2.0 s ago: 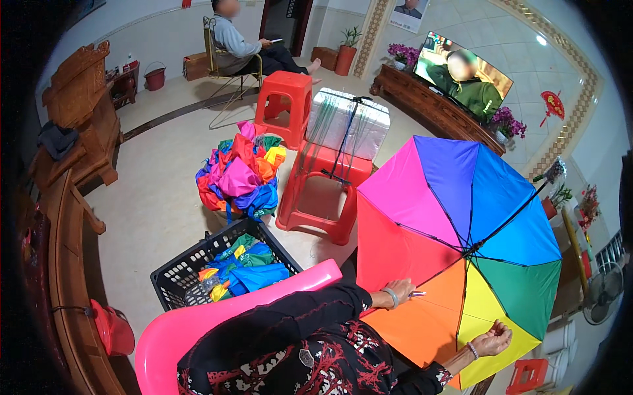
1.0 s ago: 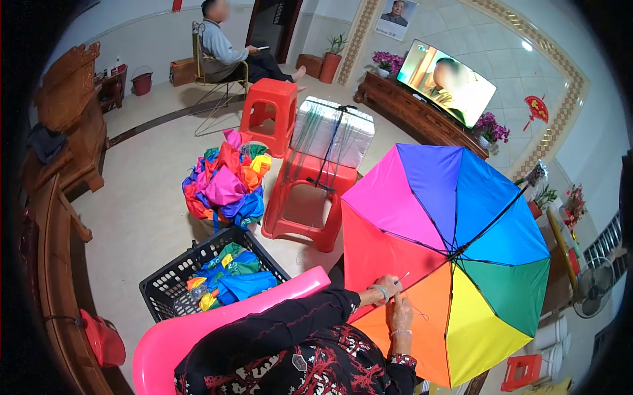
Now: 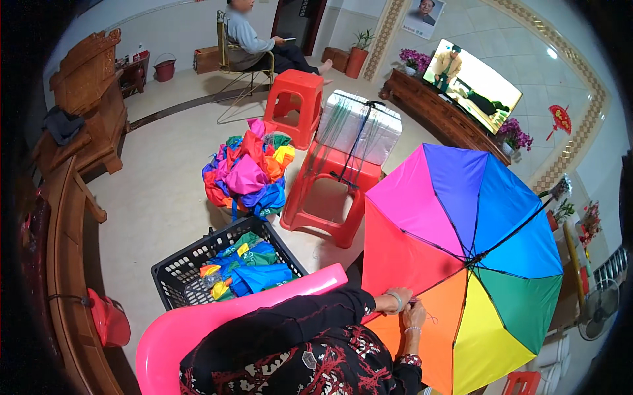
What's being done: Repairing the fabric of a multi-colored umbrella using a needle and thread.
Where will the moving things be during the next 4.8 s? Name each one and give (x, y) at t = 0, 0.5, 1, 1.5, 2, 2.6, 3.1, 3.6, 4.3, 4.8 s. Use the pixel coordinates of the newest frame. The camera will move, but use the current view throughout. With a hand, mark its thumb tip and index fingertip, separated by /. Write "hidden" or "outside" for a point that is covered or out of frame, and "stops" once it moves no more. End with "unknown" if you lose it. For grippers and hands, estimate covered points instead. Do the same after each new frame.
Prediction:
small thread snips: (412, 299) (412, 300) (412, 301) (405, 276) (408, 289) (409, 298) (409, 299) (410, 302) stops
needle with dark thread: (426, 313) (427, 315) (427, 314) (417, 297) (423, 312) (423, 314) (427, 314) (428, 315) (428, 307) (471, 302)
left hand: (402, 306)/(404, 299) (391, 310)/(400, 299) (402, 304)/(401, 301) (403, 281)/(399, 281) (406, 297)/(398, 288) (393, 303)/(395, 299) (393, 303)/(397, 301) (397, 304)/(399, 300) (394, 306)/(397, 301) (404, 308)/(399, 305)
right hand: (409, 303)/(413, 303) (413, 304)/(412, 307) (418, 309)/(418, 313) (425, 299)/(423, 300) (406, 304)/(407, 304) (407, 304)/(408, 306) (410, 305)/(411, 306) (411, 307)/(412, 308) (438, 303)/(437, 305) (486, 294)/(482, 294)

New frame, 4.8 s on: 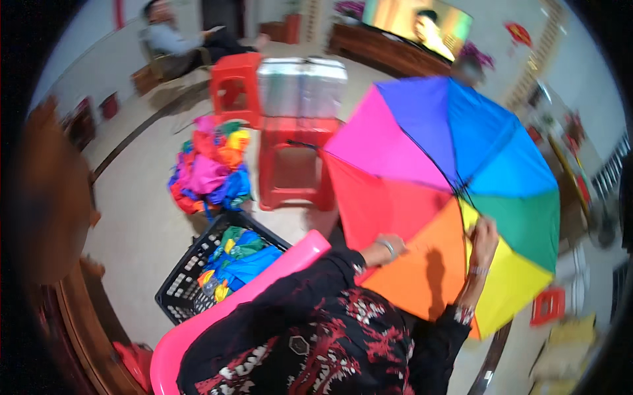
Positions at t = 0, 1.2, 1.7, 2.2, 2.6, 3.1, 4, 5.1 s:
rainbow umbrella: (458, 194) (458, 202) (457, 195) (457, 195) (454, 194) (455, 201) (457, 197) (474, 217)
small thread snips: (405, 249) (394, 207) (409, 248) (402, 241) (400, 238) (396, 232) (397, 234) (445, 186)
needle with dark thread: (468, 232) (457, 279) (452, 280) (450, 279) (456, 272) (464, 262) hidden (515, 335)
left hand: (402, 253)/(397, 251) (380, 213)/(380, 206) (402, 250)/(396, 247) (398, 247)/(393, 244) (396, 247)/(391, 244) (396, 241)/(394, 246) (395, 241)/(392, 247) (450, 200)/(449, 202)
right hand: (481, 220)/(477, 221) (503, 312)/(504, 310) (494, 315)/(495, 314) (490, 318)/(491, 315) (568, 276)/(569, 270) (488, 230)/(484, 229) unknown

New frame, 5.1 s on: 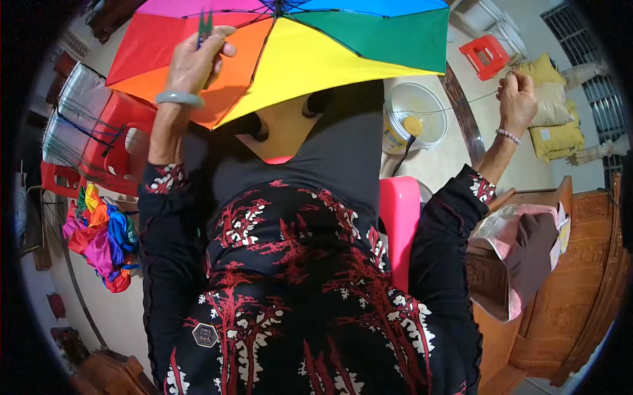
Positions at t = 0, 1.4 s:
small thread snips: (204, 30) (203, 74)
needle with dark thread: (475, 99) (285, 131)
left hand: (222, 32)/(231, 34) (226, 77)/(233, 71)
right hand: (508, 74)/(507, 71) (310, 143)/(309, 139)

